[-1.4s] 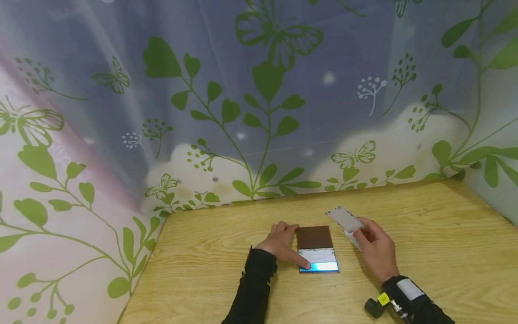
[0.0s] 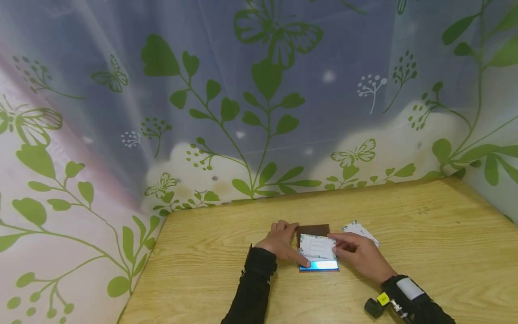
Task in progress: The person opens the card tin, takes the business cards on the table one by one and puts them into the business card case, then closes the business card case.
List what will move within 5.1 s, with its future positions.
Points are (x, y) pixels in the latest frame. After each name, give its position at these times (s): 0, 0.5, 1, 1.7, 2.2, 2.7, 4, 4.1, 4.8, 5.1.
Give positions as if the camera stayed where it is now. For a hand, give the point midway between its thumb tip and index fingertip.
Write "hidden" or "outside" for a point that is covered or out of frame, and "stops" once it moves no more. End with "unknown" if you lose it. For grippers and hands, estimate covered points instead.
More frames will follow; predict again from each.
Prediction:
white floral business card: (361, 233) (361, 233) (361, 233) (361, 233) (361, 233) (361, 233) (351, 238) (350, 238) (354, 240) (355, 230)
right hand: (327, 238) (325, 241) (324, 241) (324, 244) (325, 245) (329, 242) (346, 231) (344, 231) (347, 226) (352, 221)

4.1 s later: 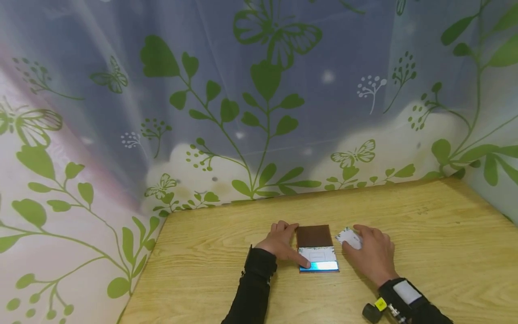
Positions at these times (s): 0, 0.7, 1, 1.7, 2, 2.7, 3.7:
white floral business card: (350, 238) (354, 241) (355, 231) (324, 234) (321, 240) (317, 252) (318, 255)
right hand: (344, 231) (347, 227) (352, 221) (331, 232) (328, 234) (323, 240) (332, 223)

